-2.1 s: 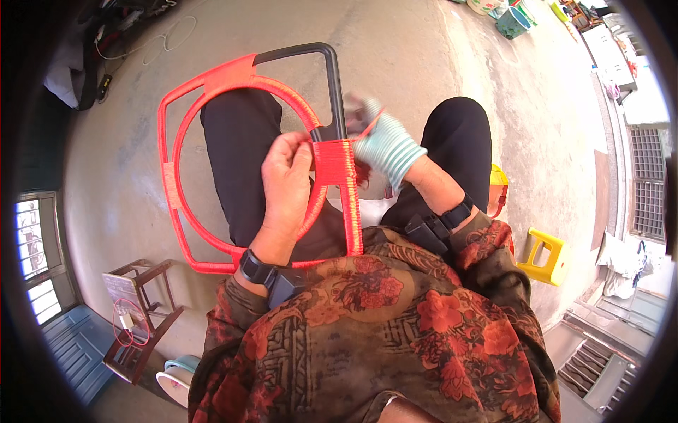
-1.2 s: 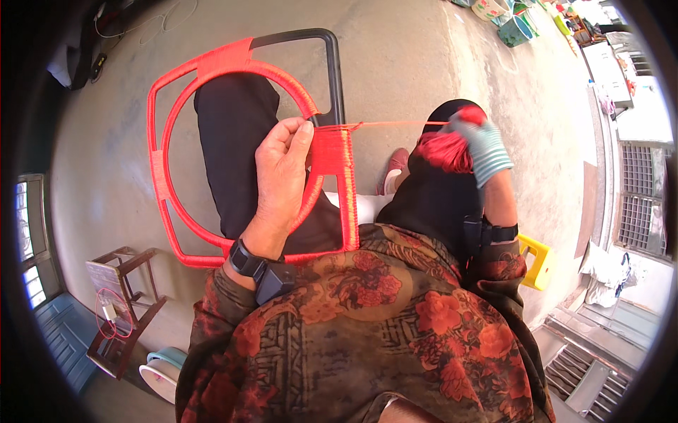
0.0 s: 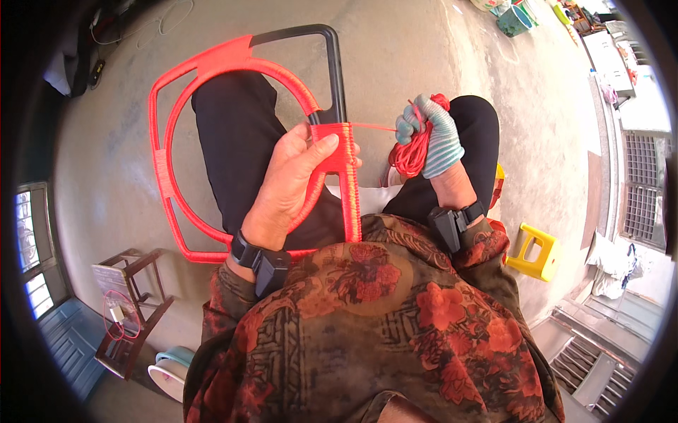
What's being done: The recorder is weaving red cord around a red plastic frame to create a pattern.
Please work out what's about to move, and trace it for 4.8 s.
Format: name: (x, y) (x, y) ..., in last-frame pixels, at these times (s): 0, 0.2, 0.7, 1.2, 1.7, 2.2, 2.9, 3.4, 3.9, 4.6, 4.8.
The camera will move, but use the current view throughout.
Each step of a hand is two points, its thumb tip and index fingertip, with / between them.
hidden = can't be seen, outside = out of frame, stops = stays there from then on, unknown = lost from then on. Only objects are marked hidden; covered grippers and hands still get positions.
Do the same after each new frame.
black frame wrapped in red cord: (244, 150) (241, 151) (243, 150) (242, 152) (242, 151) (241, 152) (242, 151) (244, 151) (254, 149) (261, 147) (255, 150)
bundle of red cord: (417, 140) (430, 144) (311, 96) (279, 111) (349, 91) (411, 134) (390, 145) (496, 125) (496, 168) (519, 162) (547, 156)
left hand: (333, 131)/(341, 130) (315, 120)/(331, 124) (295, 120)/(271, 88) (305, 131)/(310, 116) (299, 123)/(311, 110) (307, 120)/(310, 110) (315, 122)/(314, 119) (336, 126)/(346, 126) (336, 131)/(343, 127) (338, 137)/(346, 133) (342, 136)/(349, 135)
right hand: (425, 93)/(423, 116) (419, 101)/(407, 111) (345, 88)/(323, 58) (356, 103)/(346, 122) (370, 100)/(366, 96) (388, 109)/(379, 99) (347, 158)/(340, 118) (539, 108)/(516, 95) (503, 126)/(501, 119) (535, 150)/(526, 148) (562, 159)/(556, 146)

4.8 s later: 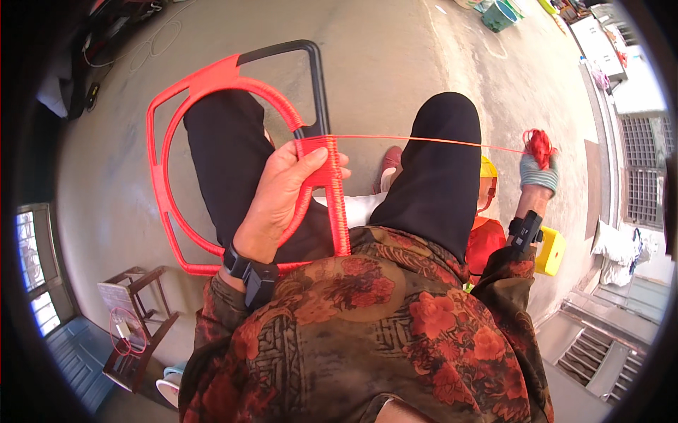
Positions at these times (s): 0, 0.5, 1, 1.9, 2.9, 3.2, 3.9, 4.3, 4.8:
black frame wrapped in red cord: (238, 166) (233, 168) (233, 166) (222, 165) (230, 166) stops
bundle of red cord: (539, 148) (371, 208) (339, 160) (285, 138) (362, 142) (370, 142) (404, 112) (280, 113) (259, 132)
left hand: (320, 147)/(328, 145) (287, 140)/(297, 132) (288, 142)/(291, 130) (271, 149)/(257, 135) (279, 127)/(287, 124) (279, 128)/(288, 128) (283, 128)/(300, 124) (268, 134)/(260, 118) (288, 141)/(301, 132)
right hand: (554, 149)/(548, 137) (358, 207)/(345, 182) (330, 114)/(334, 99) (299, 150)/(286, 85) (360, 98)/(342, 98) (370, 99)/(354, 114) (376, 97)/(391, 93) (302, 105)/(300, 84) (314, 136)/(310, 116)

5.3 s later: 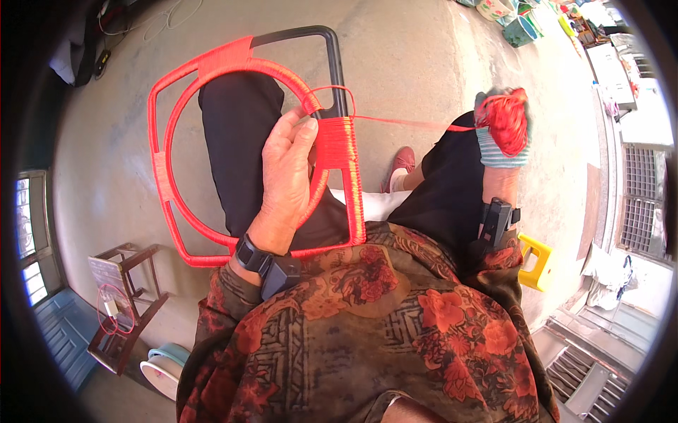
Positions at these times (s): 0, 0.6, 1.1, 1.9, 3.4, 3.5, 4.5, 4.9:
bundle of red cord: (505, 121) (408, 127) (513, 151) (366, 176) (446, 130) (388, 133) (382, 129) (388, 145)
left hand: (311, 121)/(316, 110) (318, 124)/(318, 121) (345, 134)/(352, 131) (315, 135)/(324, 124) (303, 115)/(310, 112) (303, 115)/(309, 112) (318, 133)/(314, 125) (328, 143)/(320, 136)
right hand: (528, 103)/(507, 88) (383, 110)/(380, 118) (540, 129)/(521, 119) (335, 165)/(332, 143) (462, 103)/(452, 90) (384, 110)/(368, 105) (353, 112)/(355, 122) (356, 133)/(361, 141)

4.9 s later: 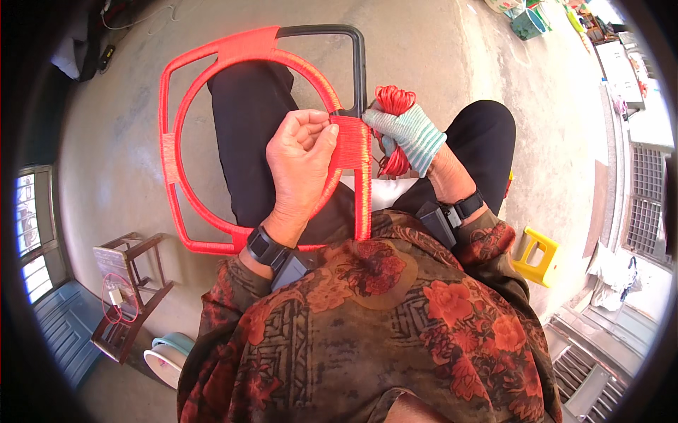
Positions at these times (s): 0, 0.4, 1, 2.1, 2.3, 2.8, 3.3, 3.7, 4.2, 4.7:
bundle of red cord: (394, 129) (396, 132) (401, 136) (366, 40) (371, 45) (377, 44) (382, 53) (332, 79) (300, 105) (376, 101)
left hand: (333, 125)/(326, 118) (339, 128)/(332, 127) (338, 122)/(347, 128) (329, 112)/(332, 106) (334, 114)/(334, 107) (336, 110)/(342, 114) (330, 108)/(347, 112) (313, 111)/(321, 98) (331, 124)/(336, 107) (327, 114)/(340, 107)
right hand: (362, 117)/(368, 125) (365, 120)/(370, 129) (371, 124)/(375, 135) (346, 36)/(355, 35) (355, 40)/(362, 39) (363, 39)/(370, 35) (373, 44)/(384, 36) (355, 78)/(349, 56) (370, 110)/(362, 104) (404, 99)/(398, 92)

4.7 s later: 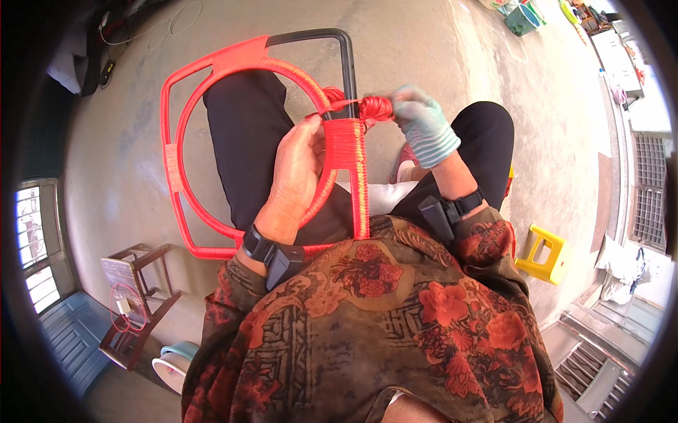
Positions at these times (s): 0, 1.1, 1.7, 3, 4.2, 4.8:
bundle of red cord: (366, 107) hidden (346, 182) (442, 128) (567, 179) (363, 163)
left hand: (317, 122)/(330, 114) (324, 121)/(332, 121) (327, 122)/(337, 120) (323, 122)/(327, 118) (328, 114)/(347, 120) (318, 128)/(322, 119)
right hand: (392, 102)/(387, 96) (436, 106)/(423, 104) (349, 149)/(333, 135) (436, 98)/(419, 95) (583, 171)/(575, 162) (335, 146)/(336, 111)

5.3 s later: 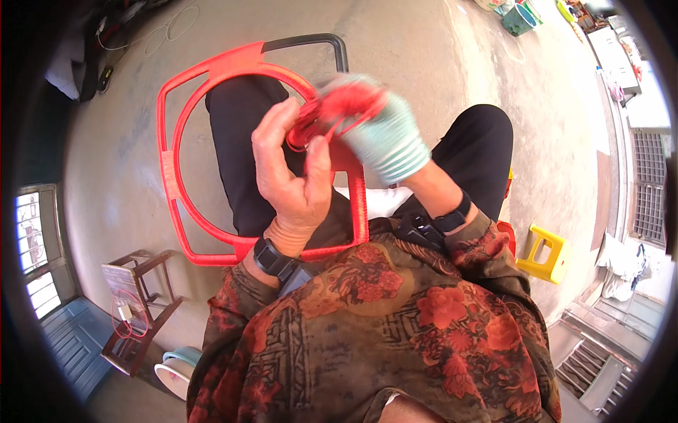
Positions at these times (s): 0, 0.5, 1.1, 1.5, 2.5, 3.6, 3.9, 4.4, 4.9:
bundle of red cord: (331, 113) (538, 127) (408, 137) (440, 119) (298, 105) (555, 136) (436, 119) (381, 122) (555, 164)
left hand: (317, 134)/(294, 109) (313, 117)/(320, 116) (313, 115)/(321, 116) (329, 117)/(339, 118) (308, 126)/(303, 102) (314, 121)/(320, 113) (315, 121)/(321, 118) (327, 124)/(328, 121) (358, 130)/(366, 127)
right hand: (322, 122)/(324, 87) (549, 116)/(544, 109) (406, 108)/(397, 117) (454, 88)/(450, 99) (365, 82)/(360, 74) (579, 127)/(566, 107) (426, 103)/(413, 99) (354, 127)/(361, 130) (572, 153)/(562, 144)

